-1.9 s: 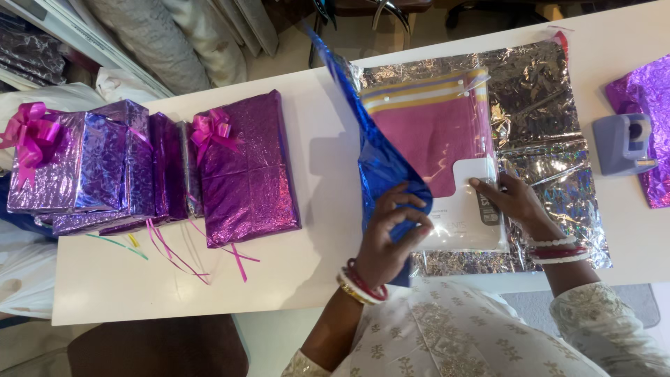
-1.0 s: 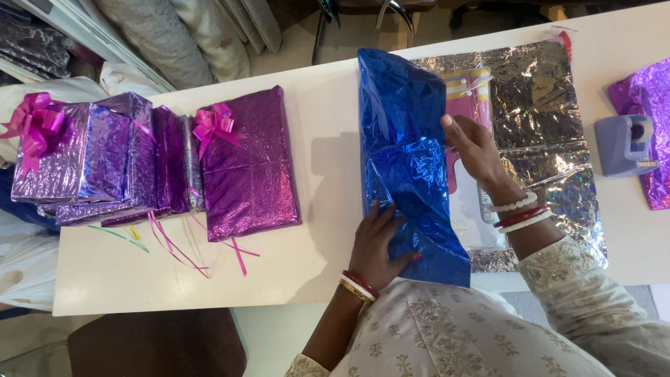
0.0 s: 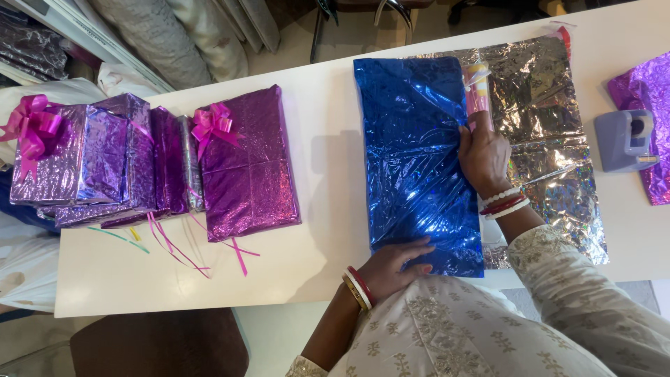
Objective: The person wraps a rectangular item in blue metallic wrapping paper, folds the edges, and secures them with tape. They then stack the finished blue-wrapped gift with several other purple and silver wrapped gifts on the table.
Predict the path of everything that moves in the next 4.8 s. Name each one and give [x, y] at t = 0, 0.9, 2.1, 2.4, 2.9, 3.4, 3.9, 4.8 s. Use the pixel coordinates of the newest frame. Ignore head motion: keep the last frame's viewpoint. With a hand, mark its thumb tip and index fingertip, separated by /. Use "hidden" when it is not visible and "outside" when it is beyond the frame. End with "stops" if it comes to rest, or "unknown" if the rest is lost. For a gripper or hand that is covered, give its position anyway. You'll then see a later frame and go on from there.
blue metallic wrapping paper with silver backing: [445, 165] [442, 166] [432, 166] [434, 167] [435, 165] [425, 162] [437, 167] [440, 162]
pink cloth in a clear rectangular packet: [479, 120] [479, 120] hidden hidden hidden hidden [397, 80] hidden
left hand: [430, 271]/[433, 248] [419, 239]/[401, 194] [425, 216]/[421, 188] [438, 205]/[418, 162] [401, 187]/[362, 173] [407, 193]/[365, 172] [436, 241]/[420, 212] [384, 85]/[382, 87]
right hand: [463, 126]/[473, 119] [574, 197]/[586, 191] [430, 212]/[440, 168] [442, 221]/[448, 177] [439, 214]/[446, 178] [450, 203]/[473, 127] [446, 187]/[452, 118] [409, 193]/[413, 152]

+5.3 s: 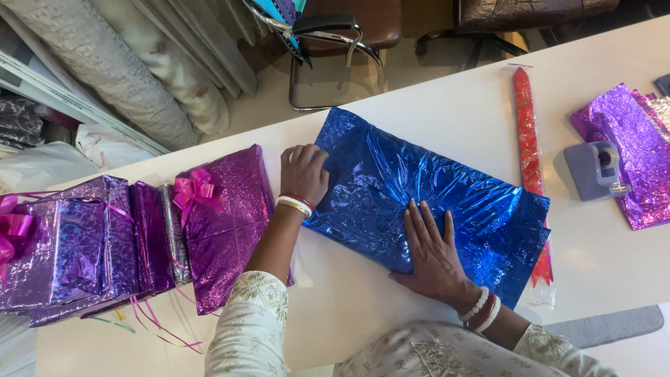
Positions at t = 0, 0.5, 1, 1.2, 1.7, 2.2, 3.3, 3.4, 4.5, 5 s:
blue metallic wrapping paper with silver backing: [424, 204] [416, 205] [408, 222] [408, 228] [412, 225] [412, 219] [409, 225] stops
left hand: [325, 170]/[326, 154] [318, 177]/[308, 179] [309, 262]/[302, 264] [314, 267]/[289, 260] [348, 242]/[350, 237] [350, 243]/[353, 239] [364, 257]/[360, 239] [367, 259]/[359, 238] [392, 258]/[365, 231] [390, 256]/[364, 230]
right hand: [390, 273]/[408, 208] [401, 276]/[398, 208] [443, 286]/[405, 231] [425, 291]/[412, 233] [485, 171]/[514, 152] [499, 139]/[510, 143] [455, 146]/[469, 136] [400, 215]/[399, 178] [608, 154]/[630, 149] [614, 162]/[618, 169]

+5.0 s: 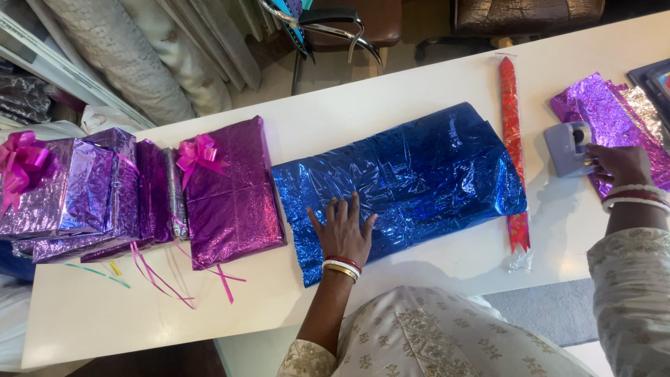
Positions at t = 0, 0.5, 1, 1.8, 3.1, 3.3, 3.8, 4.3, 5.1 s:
left hand: [375, 215]/[353, 192] [373, 214]/[353, 192] [373, 215]/[353, 193] [357, 220]/[346, 187] [374, 219]/[354, 192] [400, 203]/[379, 178] [417, 206]/[392, 177] [415, 206]/[392, 177] [409, 205]/[390, 178]
right hand: [585, 146]/[589, 154] [609, 163]/[600, 164] [574, 181]/[577, 185] [365, 191]/[362, 187] [606, 133]/[610, 133] [593, 140]/[596, 142] [593, 141]/[593, 147] [596, 157]/[595, 159] [590, 167]/[593, 170]

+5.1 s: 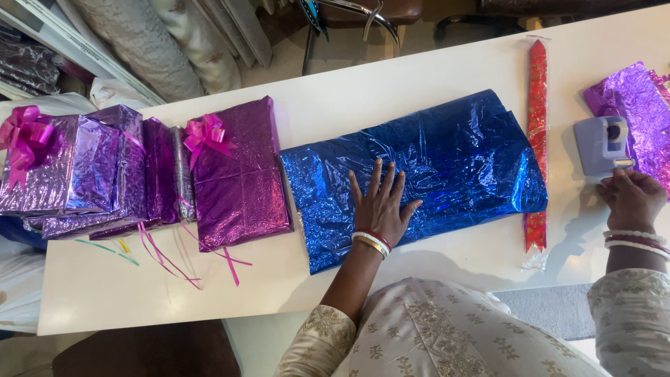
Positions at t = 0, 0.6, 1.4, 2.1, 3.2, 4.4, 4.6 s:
left hand: [421, 201]/[402, 172] [421, 200]/[403, 172] [414, 195]/[398, 170] [414, 198]/[400, 175] [424, 209]/[417, 180] [461, 198]/[448, 162] [466, 195]/[453, 158]
right hand: [615, 166]/[617, 169] [596, 177]/[599, 175] [415, 168]/[413, 168] [418, 169]/[417, 169] [529, 164]/[536, 174] [635, 148]/[622, 151] [628, 156]/[618, 159]

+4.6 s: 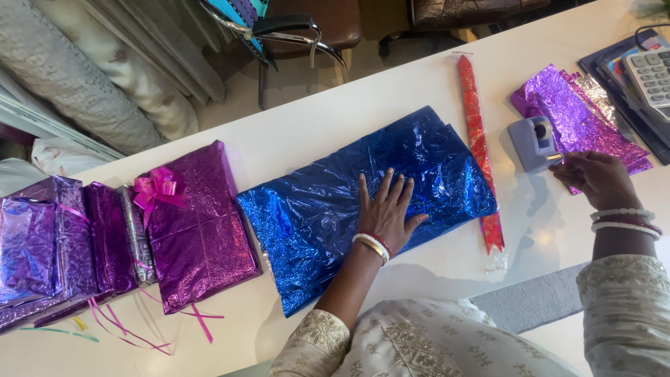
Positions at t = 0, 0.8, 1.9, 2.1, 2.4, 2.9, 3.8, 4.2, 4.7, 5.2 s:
left hand: [427, 215]/[411, 179] [433, 212]/[415, 177] [417, 203]/[397, 173] [417, 206]/[397, 179] [417, 206]/[398, 181] [419, 210]/[402, 183] [422, 211]/[405, 184] [422, 211]/[405, 182] [410, 212]/[392, 184] [341, 298]/[352, 302]
right hand: [572, 153]/[564, 156] [559, 159]/[556, 164] [422, 179]/[419, 177] [425, 173]/[423, 172] [417, 170]/[419, 163] [416, 173]/[420, 169] [418, 168]/[425, 163] [415, 172]/[425, 163] [429, 188]/[456, 179] [403, 167]/[402, 128]

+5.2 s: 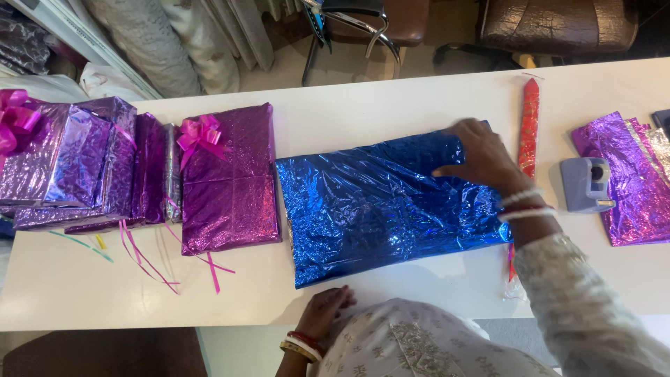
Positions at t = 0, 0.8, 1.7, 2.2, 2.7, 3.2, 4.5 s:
blue metallic wrapping paper with silver backing: [396, 201] [396, 152] [522, 197] [529, 204] [514, 196] [505, 192] [450, 171]
pink cloth in a clear rectangular packet: hidden hidden [499, 172] [498, 177] [475, 176] [486, 175] [413, 114]
left hand: [345, 287]/[353, 294] [350, 204]/[332, 194] [411, 280]/[325, 176] [424, 270]/[314, 166] [428, 249]/[319, 153] [423, 245]/[323, 136] [421, 214]/[336, 94]
right hand: [440, 175]/[449, 137] [446, 162]/[444, 110] [502, 249]/[582, 162] [519, 260]/outside [534, 246]/[573, 150] [582, 271]/[573, 251] [393, 119]/[355, 73]

